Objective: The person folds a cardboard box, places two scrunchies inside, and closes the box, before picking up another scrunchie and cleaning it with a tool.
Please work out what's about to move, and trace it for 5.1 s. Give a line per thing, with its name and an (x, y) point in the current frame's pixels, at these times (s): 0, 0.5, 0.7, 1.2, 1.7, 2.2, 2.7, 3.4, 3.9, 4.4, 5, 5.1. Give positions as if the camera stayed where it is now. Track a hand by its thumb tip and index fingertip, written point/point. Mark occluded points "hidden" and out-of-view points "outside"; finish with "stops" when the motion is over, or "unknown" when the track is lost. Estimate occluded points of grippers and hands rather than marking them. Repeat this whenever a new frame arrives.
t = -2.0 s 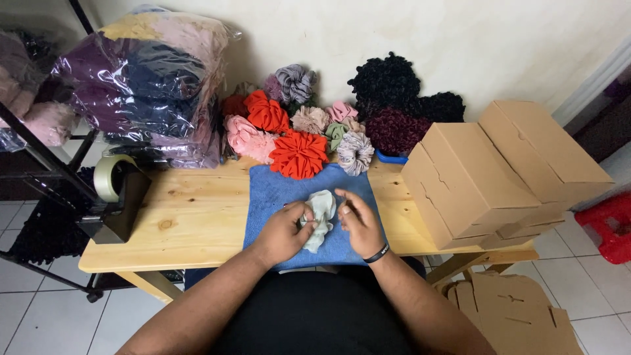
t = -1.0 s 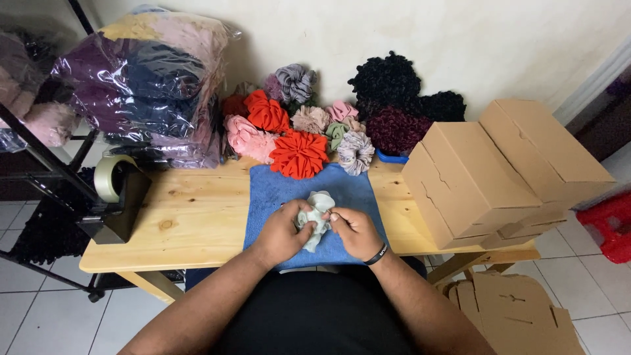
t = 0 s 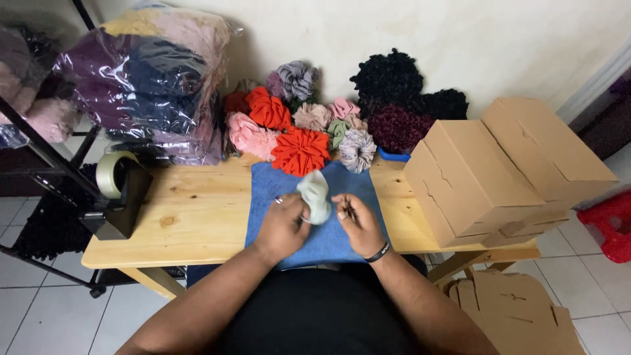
pale mint scrunchie: (314, 197) (320, 210) (320, 210) (320, 209) (320, 208) (319, 209) (321, 211) (319, 212) (319, 209) (316, 207) (319, 211) (319, 212)
black thread snips: (349, 211) (341, 221) (344, 215) (342, 219) stops
left hand: (311, 215)/(305, 218) (319, 226)/(314, 222) (318, 224)/(324, 210) (318, 221)/(320, 215) (315, 225)/(324, 199) (316, 227)/(324, 192) (321, 224)/(314, 224) (319, 229)/(321, 194) (322, 223)/(318, 223) (321, 225)/(319, 220) (320, 229)/(319, 224) (320, 229)/(322, 216)
right hand: (341, 212)/(334, 202) (329, 214)/(322, 201) (337, 210)/(324, 199) (333, 214)/(324, 204) (325, 217)/(319, 210) (328, 222)/(322, 212) (327, 214)/(321, 208) (329, 222)/(327, 214) (328, 218)/(324, 209) (326, 216)/(324, 206) stops

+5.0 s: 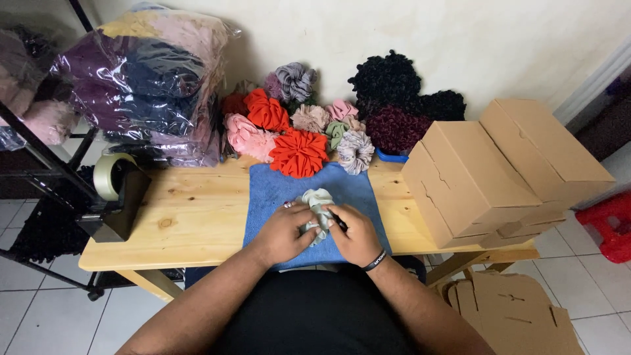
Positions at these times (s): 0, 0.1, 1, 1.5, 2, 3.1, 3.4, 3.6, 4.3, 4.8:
left hand: (317, 230)/(317, 224) (318, 230)/(319, 217) (320, 233)/(318, 225) (318, 232)/(319, 221) (317, 231)/(320, 217) (317, 230)/(316, 221) (318, 234)/(322, 210) (317, 234)/(320, 218) (319, 226)/(315, 223) (319, 227)/(324, 207)

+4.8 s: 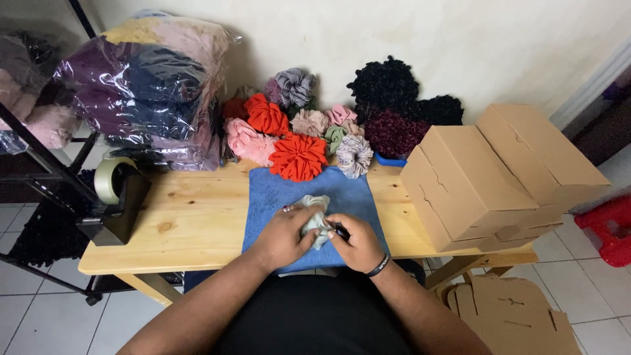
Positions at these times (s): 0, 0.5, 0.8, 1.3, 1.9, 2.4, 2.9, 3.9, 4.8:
left hand: (319, 230)/(323, 211) (320, 231)/(318, 226) (318, 230)/(315, 229) (318, 231)/(318, 226) (319, 231)/(322, 219) (319, 235)/(317, 232) (319, 236)/(323, 221) (317, 239)/(322, 208) (319, 242)/(320, 204)

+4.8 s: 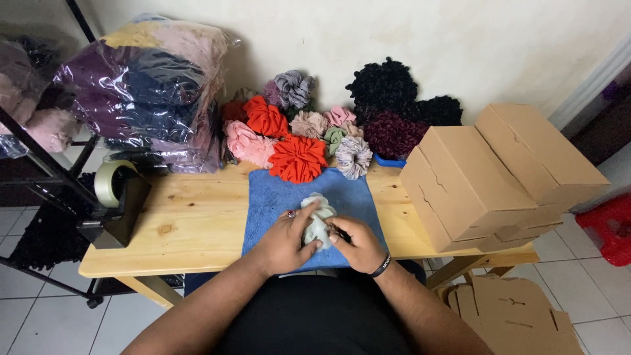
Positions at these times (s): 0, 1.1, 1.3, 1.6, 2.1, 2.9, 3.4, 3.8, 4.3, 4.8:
black thread snips: (340, 233) (340, 229) (344, 229) (343, 231) (344, 230) (349, 215) (359, 219) (333, 244) (335, 229) (342, 224)
left hand: (319, 242)/(319, 205) (314, 241)/(315, 237) (314, 241)/(314, 238) (313, 242)/(321, 214) (323, 235)/(317, 234) (319, 230)/(314, 222) (316, 229)/(318, 222) (321, 234)/(327, 209) (313, 229)/(310, 203) (314, 224)/(311, 230)
right hand: (328, 232)/(322, 220) (329, 223)/(323, 213) (334, 221)/(328, 213) (335, 227)/(329, 217) (332, 225)/(324, 214) (345, 217)/(335, 209) (351, 222)/(344, 209) (320, 241)/(308, 227) (320, 232)/(320, 206) (331, 220)/(323, 207)

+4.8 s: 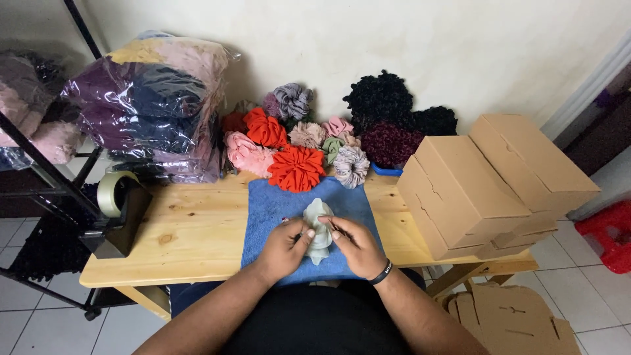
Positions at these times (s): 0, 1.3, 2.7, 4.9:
pale mint scrunchie: (317, 231) (317, 211) (336, 312) (274, 304)
left hand: (313, 232)/(310, 237) (315, 230)/(304, 201) (312, 314)/(331, 304) (260, 309)/(267, 304)
right hand: (330, 227)/(322, 214) (323, 236)/(316, 227) (308, 285)/(306, 275) (429, 300)/(426, 296)

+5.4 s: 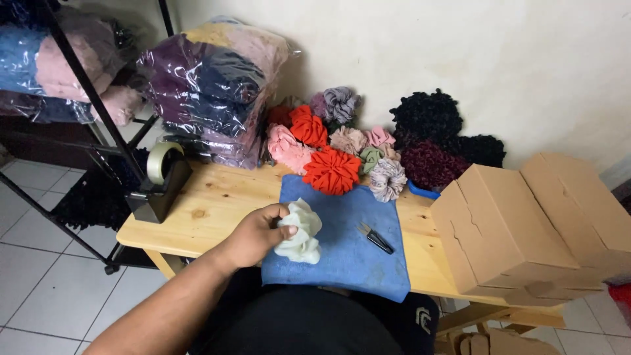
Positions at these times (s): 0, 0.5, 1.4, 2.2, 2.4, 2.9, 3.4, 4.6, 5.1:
pale mint scrunchie: (300, 233) (294, 227) (308, 213) (329, 239) (333, 239) (335, 236) (326, 215) stops
black thread snips: (377, 239) (377, 239) (372, 236) (351, 230) (354, 230) (356, 232) (359, 228) (345, 226) (350, 222)
left hand: (298, 234)/(290, 231) (295, 221)/(288, 217) (306, 212)/(305, 203) (332, 230)/(327, 221) (327, 229)/(327, 223) (324, 221)/(335, 219) (326, 228)/(337, 210) stops

